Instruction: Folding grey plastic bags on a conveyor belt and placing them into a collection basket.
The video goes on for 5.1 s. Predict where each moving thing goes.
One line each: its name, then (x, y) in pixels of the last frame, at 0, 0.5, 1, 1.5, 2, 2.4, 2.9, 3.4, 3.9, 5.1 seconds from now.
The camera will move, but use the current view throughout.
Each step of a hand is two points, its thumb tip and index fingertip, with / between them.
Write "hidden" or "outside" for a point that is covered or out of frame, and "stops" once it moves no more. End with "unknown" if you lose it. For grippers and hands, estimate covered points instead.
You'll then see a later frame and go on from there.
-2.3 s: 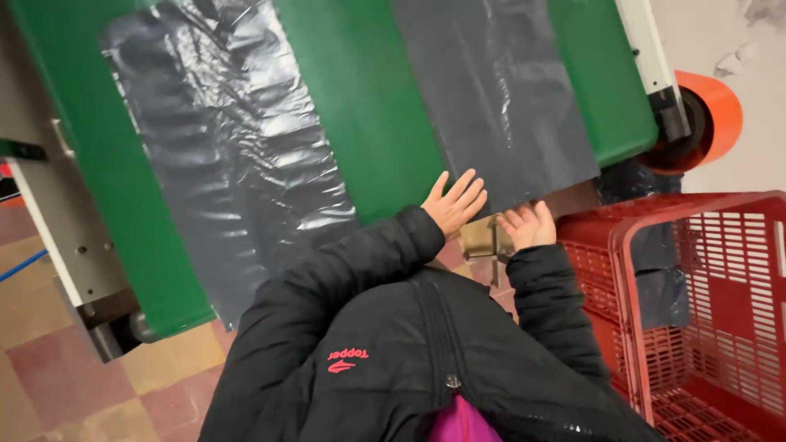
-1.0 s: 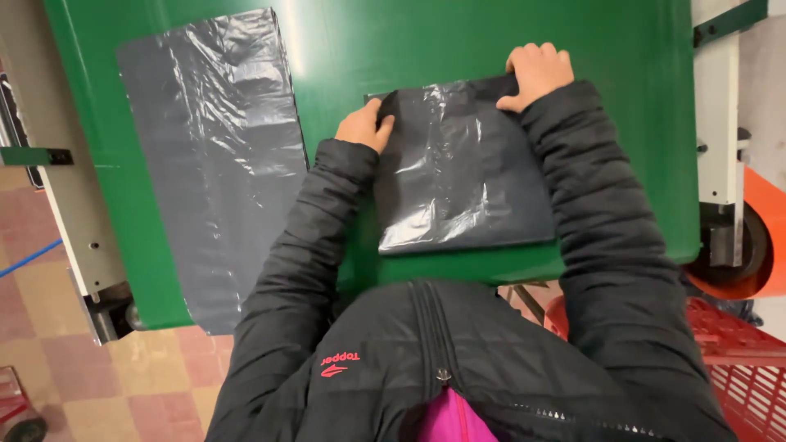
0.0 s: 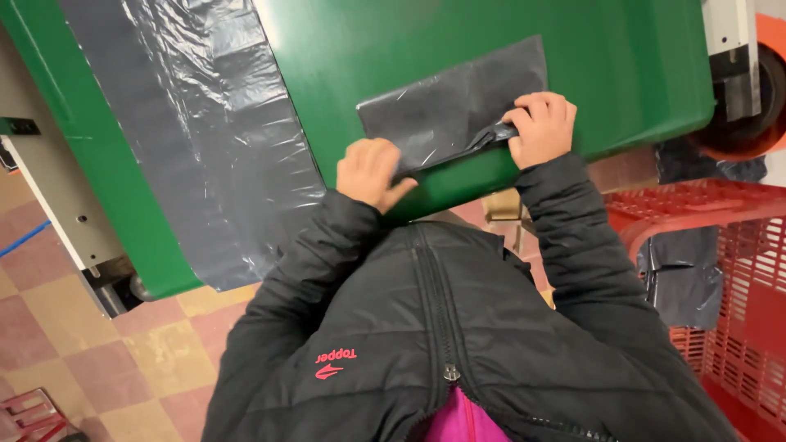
grey plastic bag: (452, 108) (490, 101) (500, 96) stops
grey plastic bag: (196, 123) (196, 123) (196, 123) (238, 149) (218, 132) (222, 136) (244, 50) (241, 66) (230, 70) (212, 115)
left hand: (405, 168)/(378, 135) (457, 119)/(453, 126) (465, 78)/(447, 78) (272, 261)/(244, 246) (223, 274)/(229, 276) (108, 272)/(133, 266) (114, 58)/(110, 58) (124, 76)/(109, 69) (134, 70)/(165, 57) (177, 163)/(162, 145)
right hand: (514, 134)/(507, 121) (478, 164)/(467, 154) (518, 128)/(519, 119) (355, 242)/(329, 225) (292, 268)/(262, 258) (305, 201)/(291, 198) outside outside (192, 7)/outside (203, 94)/(186, 93)

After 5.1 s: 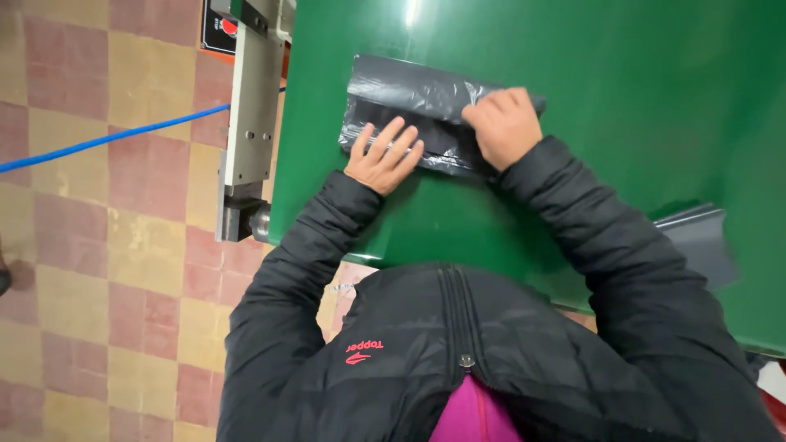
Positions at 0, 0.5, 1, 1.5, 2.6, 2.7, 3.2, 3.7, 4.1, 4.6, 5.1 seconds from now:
grey plastic bag: (700, 246) (700, 246) (700, 246) (700, 246) (670, 267) (657, 296) (669, 345) (704, 355) (686, 346) (700, 314) (538, 173)
grey plastic bag: (430, 117) (454, 129) (489, 165) (502, 180) (512, 195) (516, 215) (528, 287) (678, 201) (575, 222) (556, 177) (517, 175)
left hand: (406, 158)/(415, 142) (392, 170)/(390, 163) (444, 131)/(448, 149) (472, 173)/(466, 156) (474, 213)/(459, 201) (479, 225)/(464, 216) (492, 277)/(499, 271) (657, 165)/(661, 152) (532, 236)/(559, 230) (526, 194)/(524, 183) (504, 169)/(500, 172)
right hand: (479, 120)/(469, 112) (422, 187)/(416, 151) (493, 199)/(489, 187) (499, 214)/(503, 197) (665, 306)/(692, 320) (656, 309)/(685, 323) (683, 360)/(702, 345) (717, 373)/(757, 361) (700, 365)/(733, 352) (725, 336)/(744, 310) (572, 172)/(585, 143)

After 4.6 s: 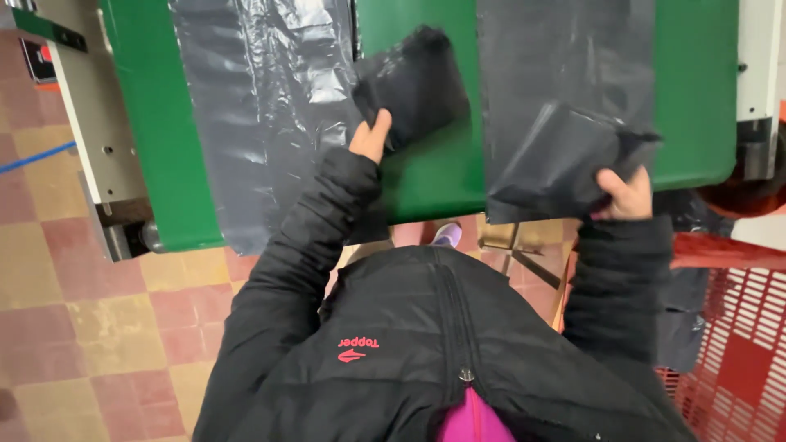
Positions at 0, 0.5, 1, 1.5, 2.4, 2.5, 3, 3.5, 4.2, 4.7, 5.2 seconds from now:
grey plastic bag: (575, 160) (402, 95) (397, 79) (522, 178) hidden hidden hidden hidden hidden hidden hidden
grey plastic bag: (411, 88) (374, 99) (397, 85) (567, 200) hidden hidden hidden hidden hidden hidden hidden
grey plastic bag: (565, 68) (565, 68) (565, 68) (565, 68) (560, 159) (564, 152) (511, 120) (506, 79) (503, 119) (523, 121) (560, 119)
left hand: (388, 113)/(391, 108) (354, 94)/(364, 105) (387, 86)/(351, 72) (561, 197)/(578, 185) (505, 204)/(519, 193) (506, 203)/(512, 198) (464, 141)/(463, 132) (446, 23)/(430, 14) (388, 102)/(418, 94) (472, 171)/(465, 166) (537, 110)/(521, 104)
right hand: (599, 169)/(607, 139) (420, 76)/(421, 47) (421, 79)/(445, 29) (571, 214)/(605, 161) (672, 295)/(687, 281) (586, 254)/(611, 218) (626, 143)/(634, 133) (564, 7)/outside (565, 141)/(562, 134) (496, 179)/(487, 155) (569, 148)/(563, 136)

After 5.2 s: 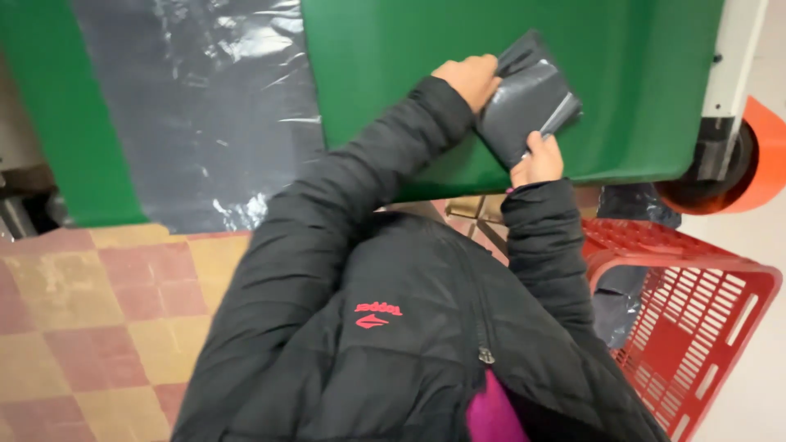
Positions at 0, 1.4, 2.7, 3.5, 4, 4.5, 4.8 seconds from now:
grey plastic bag: (528, 101) (508, 88) (508, 88) (508, 88) (540, 96) (573, 172) (643, 290)
grey plastic bag: (203, 104) outside outside (300, 23) (530, 93) (557, 163) (642, 290)
left hand: (504, 89)/(488, 81) outside (158, 77)/(152, 75) (249, 5)/outside (523, 66)/(501, 26) (550, 156)/(565, 138) (539, 240)/(518, 221)
right hand: (533, 134)/(529, 120) outside (194, 67)/(159, 33) (325, 53)/(335, 48) (559, 104)/(606, 105) (576, 175)/(630, 136) (665, 312)/(686, 312)

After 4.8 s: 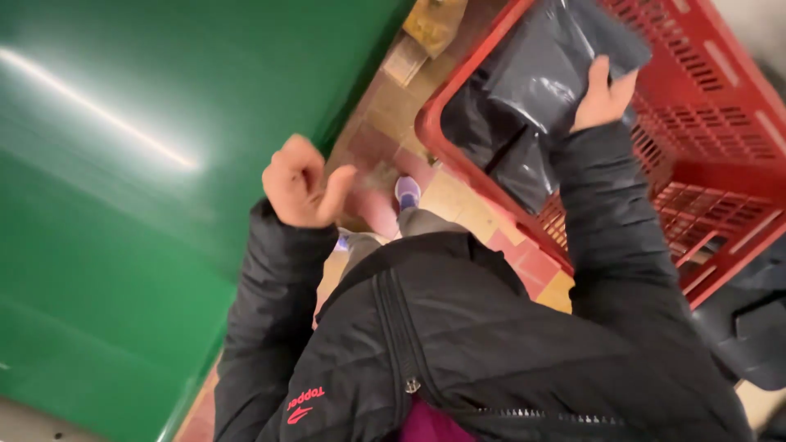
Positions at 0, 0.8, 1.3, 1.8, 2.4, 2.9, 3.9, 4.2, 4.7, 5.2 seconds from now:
grey plastic bag: hidden (29, 335) (12, 377) outside outside outside (46, 297) (87, 257) (62, 276) (62, 276)
grey plastic bag: hidden outside outside outside outside outside outside outside outside (229, 74)
left hand: (354, 165)/(316, 174) (228, 292)/(180, 289) (163, 424)/(142, 419) outside outside outside/(1, 300) (81, 326)/(97, 315) (87, 278)/(95, 289) (246, 224)/(225, 188) (228, 191)/(230, 183)
right hand: (599, 59)/(616, 36) (289, 210)/(272, 183) (191, 329)/(166, 341) outside outside (26, 292)/(6, 300) (153, 314)/(129, 316) (137, 244)/(132, 242) (353, 172)/(342, 174) (363, 85)/(377, 29)

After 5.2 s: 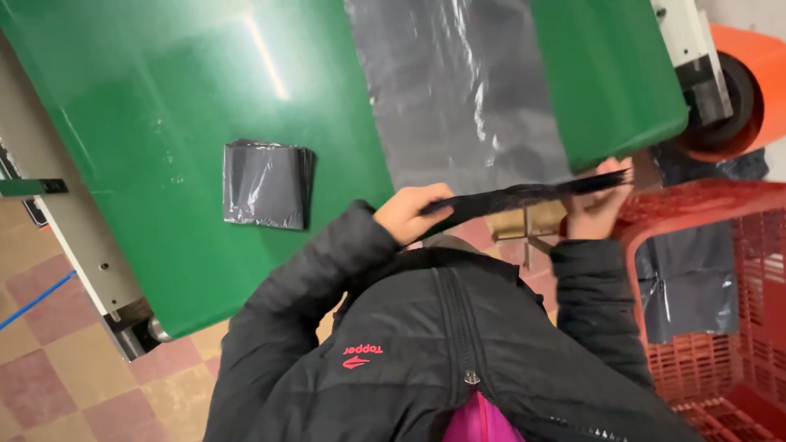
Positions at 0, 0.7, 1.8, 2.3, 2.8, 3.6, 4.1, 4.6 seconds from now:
grey plastic bag: (267, 184) (267, 184) (267, 184) (267, 184) (267, 184) (272, 191) (290, 191) (517, 227)
grey plastic bag: (467, 110) (449, 71) (448, 100) (502, 109) (523, 98) (316, 151) (307, 175) (441, 187)
left hand: (450, 212)/(452, 206) (362, 21)/(349, 20) (407, 167)/(394, 130) (458, 82)/(460, 119) (486, 67)/(471, 68) (233, 176)/(219, 184) (274, 175)/(259, 169) (519, 221)/(527, 215)
right hand: (569, 186)/(617, 160) outside (514, 121)/(507, 112) (491, 156)/(486, 150) (534, 118)/(525, 114) (295, 183)/(293, 153) (305, 195)/(309, 138) (514, 222)/(529, 188)

